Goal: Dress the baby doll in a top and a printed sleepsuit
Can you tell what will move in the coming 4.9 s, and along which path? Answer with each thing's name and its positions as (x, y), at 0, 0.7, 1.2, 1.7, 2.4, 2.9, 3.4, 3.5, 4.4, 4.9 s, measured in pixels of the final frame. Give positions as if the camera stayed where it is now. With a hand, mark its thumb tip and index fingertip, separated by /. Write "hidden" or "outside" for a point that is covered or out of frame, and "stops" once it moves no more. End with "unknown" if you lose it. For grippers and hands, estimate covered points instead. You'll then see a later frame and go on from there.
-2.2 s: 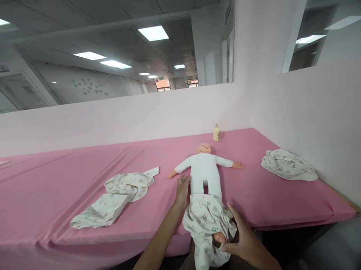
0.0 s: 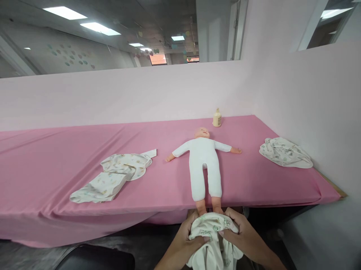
white baby pants with green print: (213, 240) (217, 220) (229, 157) (261, 149) (268, 179) (277, 179) (283, 177) (290, 175) (277, 200) (269, 209)
left hand: (210, 238)/(209, 221) (181, 214)/(178, 216) (192, 107)/(183, 124) (258, 99)/(254, 100) (292, 118)/(289, 118) (265, 138)/(257, 128) (253, 148)/(244, 130) (250, 152)/(242, 141) (247, 176)/(244, 170) (242, 179)/(239, 174)
right hand: (222, 231)/(223, 229) (261, 212)/(260, 205) (280, 115)/(295, 128) (278, 97)/(286, 109) (269, 125)/(270, 121) (286, 122)/(273, 110) (304, 119)/(291, 112) (303, 119)/(291, 114) (294, 149)/(274, 145) (288, 160)/(268, 158)

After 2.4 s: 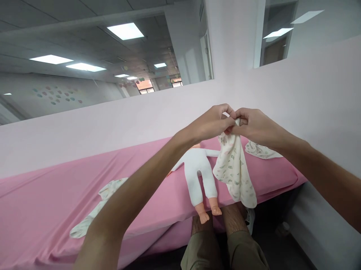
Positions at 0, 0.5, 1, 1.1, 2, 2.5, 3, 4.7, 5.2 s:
white baby pants with green print: (234, 165) (238, 163) (240, 160) (245, 159) (236, 176) (233, 183) (225, 196) (242, 172) (235, 204)
left hand: (235, 122)/(236, 122) (225, 138)/(222, 132) (219, 146)/(212, 135) (219, 149)/(214, 143) (216, 165)/(213, 161) (214, 168)/(211, 165) (213, 166)/(212, 165) unknown
right hand: (227, 129)/(229, 126) (233, 126)/(226, 119) (241, 122)/(234, 119) (241, 122)/(235, 120) (240, 141)/(230, 141) (240, 149)/(231, 151) (237, 181)/(226, 163) (236, 108)/(251, 113) (245, 132)/(256, 135)

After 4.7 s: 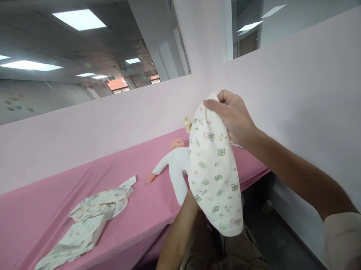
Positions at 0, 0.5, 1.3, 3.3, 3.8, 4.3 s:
white baby pants with green print: (214, 169) (217, 198) (214, 198) (213, 170) (217, 125) (221, 130)
right hand: (202, 105)/(218, 109) (220, 127)/(231, 129) (243, 189)/(228, 157) (221, 168)/(218, 169) (221, 123)/(222, 124) (218, 141)/(220, 137)

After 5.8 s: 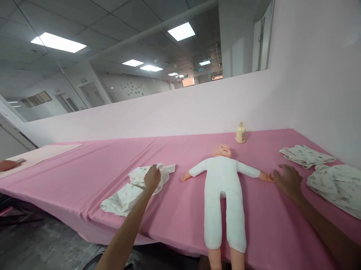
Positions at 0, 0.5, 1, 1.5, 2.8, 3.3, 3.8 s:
white baby top with yellow print: (151, 176) (151, 137) (171, 205) (190, 220) outside (105, 268) outside
left hand: (157, 169)/(159, 169) (107, 112)/(109, 110) unknown
right hand: (276, 170)/(277, 166) (211, 178)/(212, 162) (201, 162)/(205, 171) (198, 176)/(198, 182) (251, 269)/outside outside/(170, 233) (126, 265)/(141, 227)

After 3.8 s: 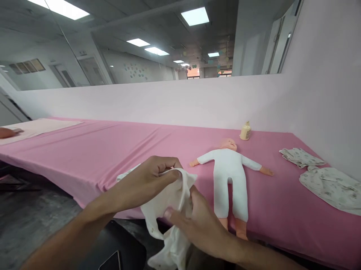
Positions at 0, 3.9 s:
right hand: (170, 213)/(174, 191) (226, 160)/(235, 169)

